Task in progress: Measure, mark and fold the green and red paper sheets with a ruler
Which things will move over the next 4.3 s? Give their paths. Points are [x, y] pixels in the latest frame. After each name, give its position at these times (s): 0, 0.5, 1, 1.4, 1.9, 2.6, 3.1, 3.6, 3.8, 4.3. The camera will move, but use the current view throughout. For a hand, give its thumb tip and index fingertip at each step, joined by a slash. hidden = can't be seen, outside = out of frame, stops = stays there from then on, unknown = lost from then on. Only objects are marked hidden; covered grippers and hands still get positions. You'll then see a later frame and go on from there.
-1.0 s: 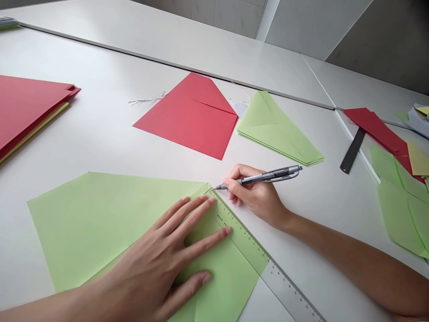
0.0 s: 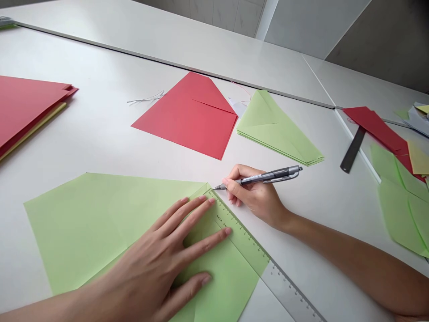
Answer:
black and silver pen: [260, 178] [260, 178] [260, 176] [263, 177] [292, 181] [299, 191] stops
clear plastic ruler: [263, 265] [263, 265] [264, 267] [269, 275] [279, 280] [254, 234] [263, 264] [248, 310] [234, 288] [211, 293]
large green paper sheet: [144, 247] [144, 247] [142, 248] [142, 267] [130, 283] [157, 262] [141, 290] [169, 281] [173, 294] [178, 303]
left hand: [204, 266]/[232, 231] [204, 268]/[232, 232] [204, 271]/[233, 234] [203, 271]/[233, 236] [206, 266]/[233, 236] [195, 233]/[200, 193] [171, 264]/[193, 238] [206, 241]/[203, 218] [163, 255]/[179, 241] [162, 277]/[168, 239]
right hand: [222, 182]/[233, 193] [221, 182]/[233, 192] [223, 179]/[234, 190] [236, 167]/[230, 166] [295, 170]/[271, 160] outside/[316, 293] outside outside outside outside

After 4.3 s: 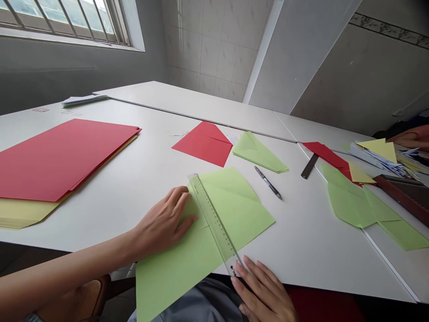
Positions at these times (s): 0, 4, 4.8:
large green paper sheet: [201, 233] [202, 230] [211, 227]
left hand: [194, 214]/[196, 200] [197, 217]/[203, 192] [215, 219]/[208, 193]
right hand: [248, 296]/[231, 283] [249, 316]/[233, 295] outside/[236, 294]

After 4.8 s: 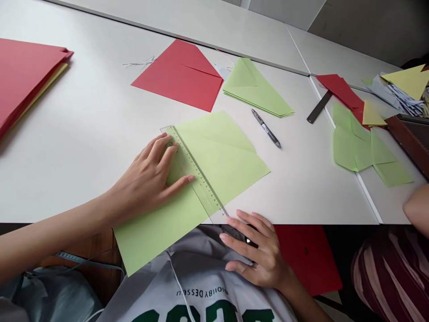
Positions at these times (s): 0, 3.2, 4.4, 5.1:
large green paper sheet: [191, 186] [182, 191] [190, 184] [189, 189]
right hand: [227, 265]/[220, 239] [230, 278]/[219, 238] [229, 283]/[222, 235] [234, 290]/[224, 233]

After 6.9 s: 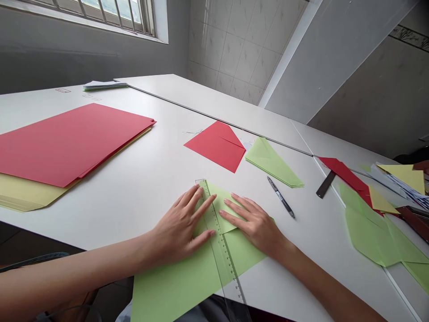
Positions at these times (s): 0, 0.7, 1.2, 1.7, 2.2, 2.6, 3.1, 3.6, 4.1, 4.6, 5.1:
left hand: [214, 231]/[216, 198] [214, 232]/[220, 203] [213, 233]/[218, 205] [213, 233]/[220, 206] [213, 233]/[217, 201] stops
right hand: [240, 216]/[220, 213] [231, 229]/[221, 214] [209, 195]/[205, 181] [221, 204]/[213, 187] [222, 204]/[212, 190] [223, 201]/[213, 187] [219, 192]/[207, 179] [219, 195]/[209, 182] [224, 196]/[211, 182] [224, 197]/[211, 182] [225, 193]/[211, 181]

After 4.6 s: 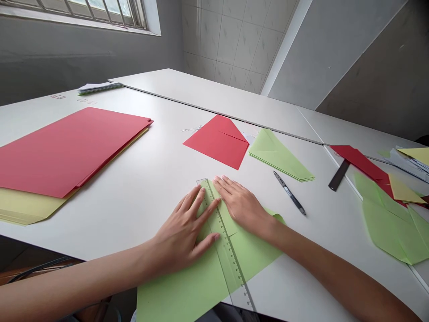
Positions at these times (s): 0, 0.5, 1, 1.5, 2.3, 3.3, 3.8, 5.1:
right hand: [228, 196]/[213, 182] [228, 192]/[213, 180] [229, 212]/[217, 193] [250, 223]/[228, 221] [250, 222]/[230, 220] [249, 222]/[229, 220] [248, 229]/[228, 221] [216, 198]/[210, 181]

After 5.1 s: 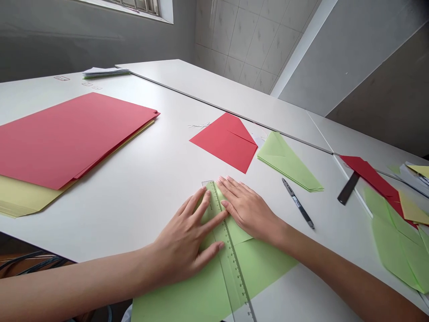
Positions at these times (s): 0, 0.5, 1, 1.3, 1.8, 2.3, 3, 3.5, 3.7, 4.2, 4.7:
left hand: [222, 245]/[229, 211] [223, 245]/[230, 212] [221, 242]/[229, 211] [221, 242]/[229, 210] [224, 241]/[234, 210] [226, 240]/[235, 210] [227, 239]/[237, 210] [226, 240]/[238, 210] [226, 239]/[238, 210] [222, 239]/[224, 216] [223, 236]/[224, 216]
right hand: [222, 203]/[216, 183] [214, 200]/[215, 181] [222, 200]/[218, 183] [218, 199]/[215, 181] [230, 197]/[217, 181] [233, 196]/[218, 180] [261, 231]/[236, 222] [262, 229]/[236, 223] [263, 228]/[237, 222] [214, 217]/[222, 190] [215, 213]/[231, 188]

